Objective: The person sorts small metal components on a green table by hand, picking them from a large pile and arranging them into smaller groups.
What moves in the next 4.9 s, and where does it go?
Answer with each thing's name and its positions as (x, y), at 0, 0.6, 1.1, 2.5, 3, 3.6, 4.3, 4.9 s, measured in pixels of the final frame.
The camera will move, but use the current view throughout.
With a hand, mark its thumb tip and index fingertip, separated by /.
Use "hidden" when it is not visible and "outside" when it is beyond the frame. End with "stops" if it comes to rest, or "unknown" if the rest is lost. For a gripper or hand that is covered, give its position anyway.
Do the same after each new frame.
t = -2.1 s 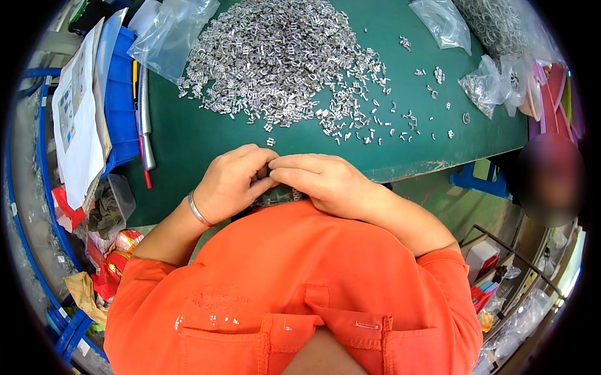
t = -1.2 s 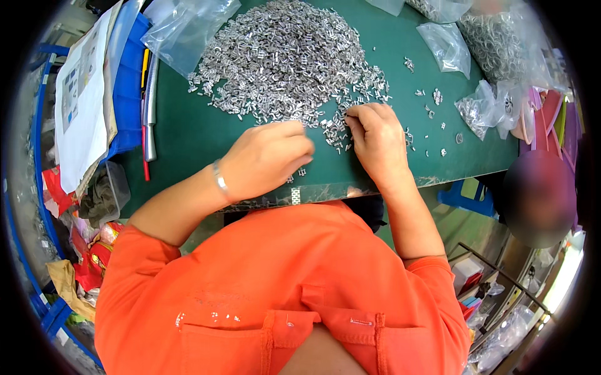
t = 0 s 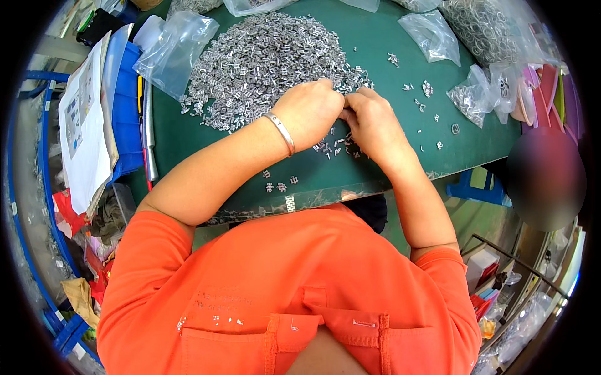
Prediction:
left hand: (327, 110)/(328, 110) (331, 99)/(328, 96) (270, 163)/(277, 157) (278, 162)/(280, 156) (284, 175)/(282, 168) (275, 175)/(274, 168) (274, 123)/(275, 120) (269, 123)/(269, 120)
right hand: (343, 112)/(343, 107) (353, 102)/(348, 100) (354, 99)/(350, 93) (335, 127)/(334, 120) (317, 170)/(310, 158) (332, 145)/(329, 133) (369, 158)/(362, 145) (359, 156)/(358, 141)

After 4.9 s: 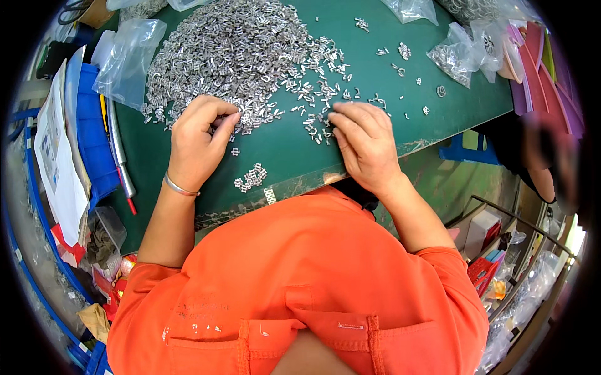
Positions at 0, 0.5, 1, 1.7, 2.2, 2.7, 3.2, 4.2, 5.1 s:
bunch of small narrow metal pieces: (318, 125) (318, 125) (318, 125) (318, 125) (318, 125) (318, 125) (314, 122) hidden (310, 97)
left hand: (233, 115)/(232, 112) (185, 99)/(181, 79) (182, 100)/(162, 75) (188, 103)/(170, 76) (188, 104)/(172, 77) (194, 103)/(176, 75) (197, 103)/(177, 74) (200, 105)/(180, 76) (204, 106)/(185, 77)
right hand: (337, 133)/(332, 117) (427, 129)/(434, 108) (389, 146)/(394, 122) (401, 139)/(418, 115) (401, 126)/(417, 99) (356, 125)/(363, 90) (335, 134)/(335, 125) (328, 113)/(323, 102) (316, 82)/(316, 76)

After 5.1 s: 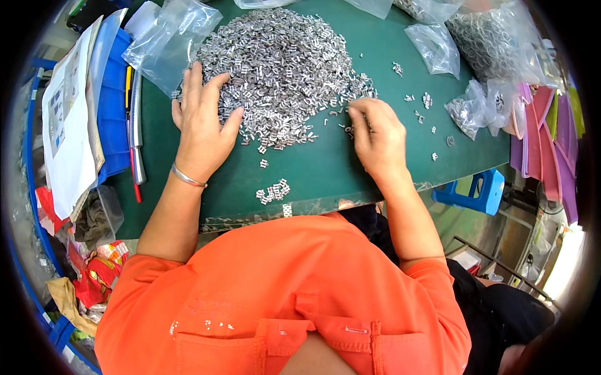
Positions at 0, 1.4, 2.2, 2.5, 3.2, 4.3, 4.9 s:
bunch of small narrow metal pieces: (347, 128) (354, 129) (377, 147) stops
right hand: (349, 114)/(351, 108) (356, 138)/(355, 127) (311, 185)/(302, 170) (379, 131)/(366, 112) (373, 120)/(359, 108) (367, 94)/(370, 91) (364, 171)/(333, 152)

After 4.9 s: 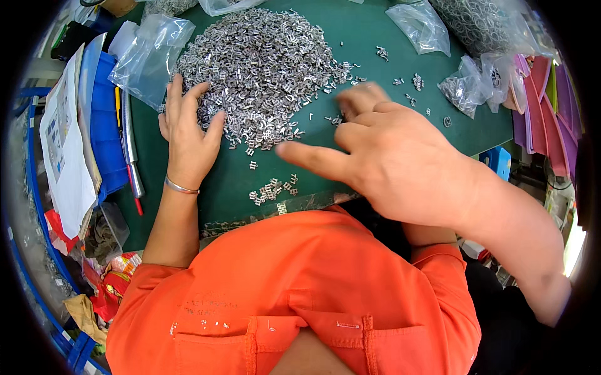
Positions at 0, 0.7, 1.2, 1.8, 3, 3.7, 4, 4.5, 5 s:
left hand: (220, 113)/(207, 83) (262, 97)/(267, 84) (296, 76)/(301, 74) (289, 96)/(288, 90) (263, 194)/(266, 190) (266, 129)/(266, 123) (265, 123)/(264, 116) (268, 123)/(268, 114) (268, 129)/(268, 124)
right hand: (354, 166)/(320, 148) (323, 146)/(316, 142) (325, 79)/(322, 71) (336, 113)/(341, 110) (302, 173)/(296, 165) (288, 139)/(293, 132) (311, 127)/(310, 122) (307, 122)/(310, 117) (304, 172)/(296, 167)

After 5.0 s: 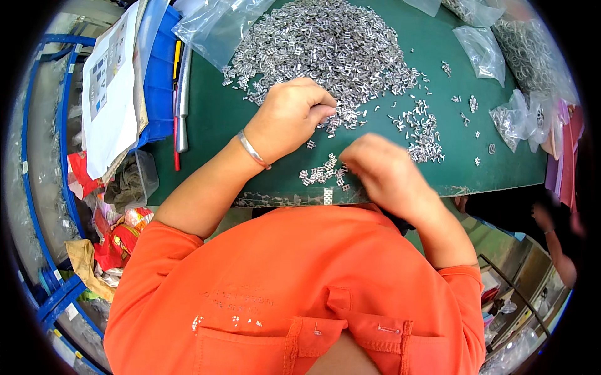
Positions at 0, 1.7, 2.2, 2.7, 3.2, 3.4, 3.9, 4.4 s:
left hand: (329, 113)/(330, 109) (315, 134)/(314, 125) (315, 134)/(316, 125) (312, 134)/(314, 125) (303, 154)/(307, 148) (311, 168)/(316, 164) (308, 117)/(309, 110) (307, 102)/(311, 98)
right hand: (355, 162)/(349, 155) (342, 124)/(340, 117) (352, 119)/(348, 114) (337, 165)/(335, 160) (363, 127)/(360, 120) (349, 122)/(340, 112) (341, 127)/(342, 122) (342, 126)/(332, 108)

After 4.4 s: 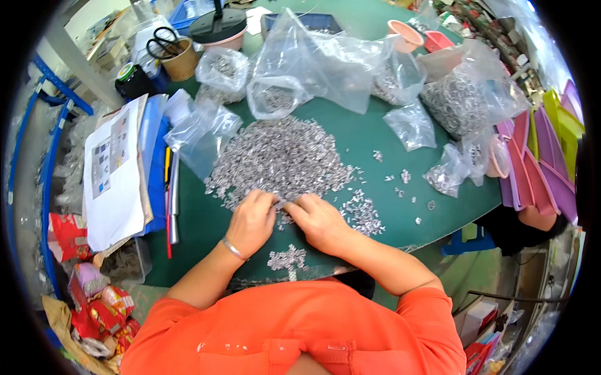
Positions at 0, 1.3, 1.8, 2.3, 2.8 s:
left hand: (271, 205)/(274, 202) (269, 202)/(272, 198) (342, 236)/(358, 221) (346, 233)/(355, 223) (335, 204)/(334, 191)
right hand: (299, 221)/(290, 208) (396, 228)/(397, 220) (347, 245)/(363, 212) (342, 251)/(370, 206) (348, 214)/(358, 182)

